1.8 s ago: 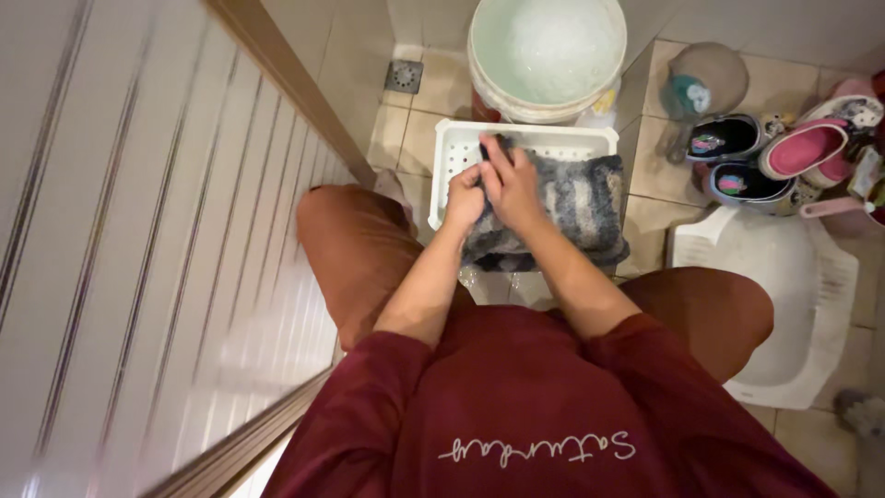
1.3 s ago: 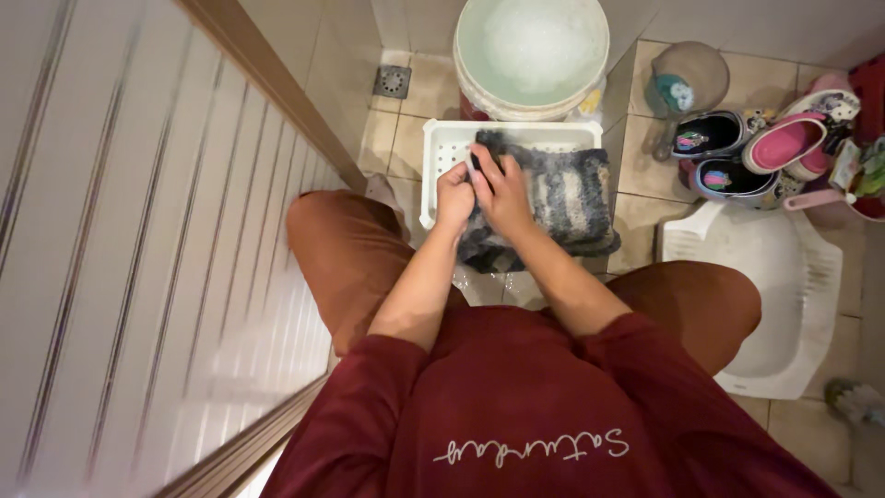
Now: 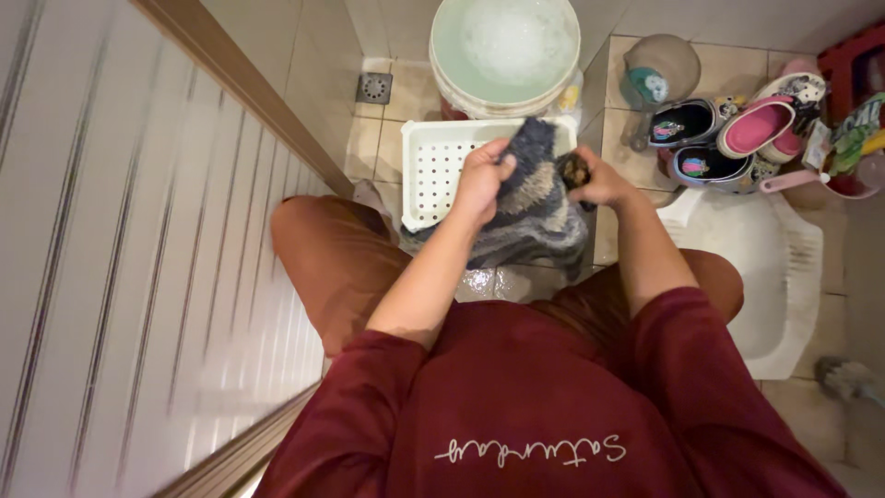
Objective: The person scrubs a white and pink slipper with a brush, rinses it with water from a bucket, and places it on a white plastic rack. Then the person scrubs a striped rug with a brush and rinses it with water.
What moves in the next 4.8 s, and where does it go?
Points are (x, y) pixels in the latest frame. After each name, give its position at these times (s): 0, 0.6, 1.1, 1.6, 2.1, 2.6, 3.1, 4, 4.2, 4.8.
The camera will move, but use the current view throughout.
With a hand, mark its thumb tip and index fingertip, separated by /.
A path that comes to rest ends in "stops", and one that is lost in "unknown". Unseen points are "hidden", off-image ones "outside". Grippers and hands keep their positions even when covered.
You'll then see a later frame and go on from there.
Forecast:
grey striped rug: (526, 201) (497, 204) (520, 190) (515, 212) (531, 208) (535, 206) (539, 209) (530, 213) (528, 217) (535, 214)
dark scrub brush: (573, 170) (561, 168) (576, 82) (491, 158) (499, 179) (487, 175) (465, 198) (491, 167) (501, 167) (492, 193)
left hand: (514, 162)/(521, 144) (442, 161)/(444, 134) (421, 171)/(431, 172) (477, 205)/(465, 176) (466, 208)/(462, 202) (462, 219)/(464, 212) (466, 222)/(462, 218) (468, 221)/(464, 220) (474, 216)/(466, 205) (464, 211)/(464, 210)
right hand: (569, 197)/(566, 157) (552, 192)/(558, 154) (566, 98)/(580, 64) (483, 180)/(489, 141) (492, 183)/(502, 170) (484, 187)/(486, 168) (467, 201)/(466, 184) (494, 183)/(505, 166) (504, 178)/(513, 160) (481, 197)/(492, 177)

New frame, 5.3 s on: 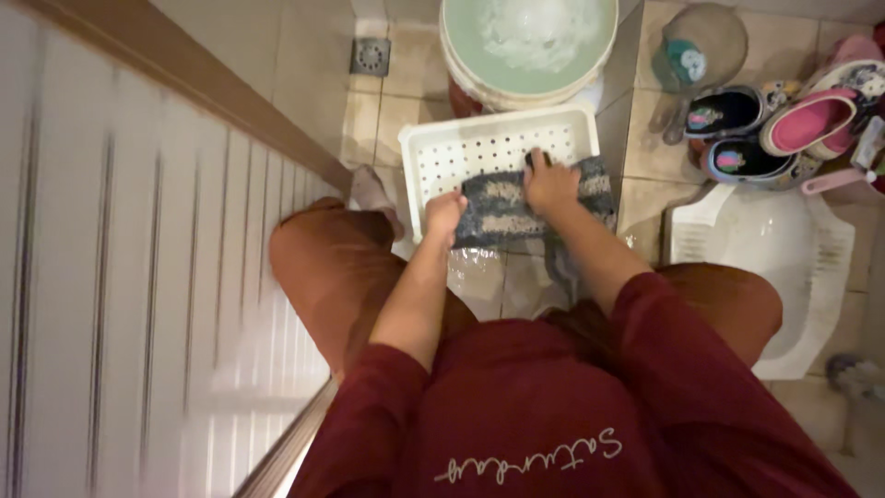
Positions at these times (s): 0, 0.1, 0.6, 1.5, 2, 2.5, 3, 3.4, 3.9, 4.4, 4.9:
grey striped rug: (532, 208) (544, 206) (552, 208) (550, 218) (554, 195) (562, 117) (496, 171) (498, 172) (486, 196) (511, 177) (523, 187)
dark scrub brush: (536, 165) (513, 165) (489, 180) (588, 162) (646, 168) (639, 27) (558, 144) (568, 135) (526, 123) (639, 138) (624, 118)
left hand: (465, 199)/(464, 191) (467, 200)/(468, 193) (467, 201)/(470, 202) (493, 197)/(495, 187) (520, 135)/(525, 121) (548, 163)/(475, 89) (435, 165)/(388, 164) (440, 192)/(412, 162) (459, 163)/(424, 141) (535, 133)/(507, 80) (497, 177)/(487, 181)
right hand: (516, 170)/(524, 151) (502, 171)/(508, 151) (493, 190)/(496, 167) (581, 186)/(592, 146) (628, 190)/(644, 149) (596, 65)/outside (541, 132)/(545, 123) (548, 153)/(576, 121) (520, 143)/(536, 106) (643, 164)/(632, 114) (605, 143)/(635, 100)

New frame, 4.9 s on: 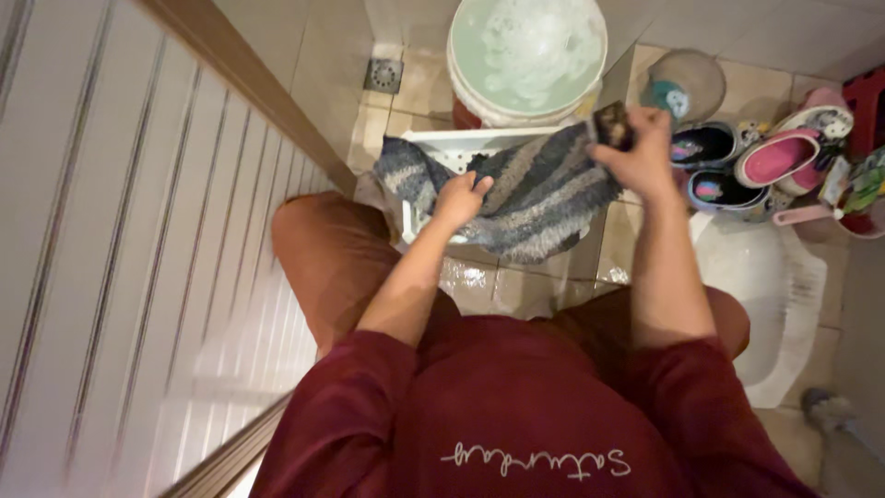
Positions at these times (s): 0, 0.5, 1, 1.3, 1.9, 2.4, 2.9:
grey striped rug: (519, 194) (499, 190) (492, 195) (492, 201) (482, 202) (478, 220) (478, 220)
dark scrub brush: (613, 127) (529, 171) (520, 166) (516, 171) (524, 101) (499, 72) (506, 83)
left hand: (494, 181)/(485, 186) (477, 209)/(478, 209) (475, 214)/(472, 211) (474, 216)/(471, 212) (460, 184)/(442, 171) (441, 93)/(438, 95) (447, 83)/(431, 72)
right hand: (594, 149)/(622, 112) (509, 174)/(521, 154) (498, 177)/(505, 154) (495, 177)/(499, 156) (526, 85)/(532, 70) (488, 52)/(485, 50) (498, 55)/(498, 60)

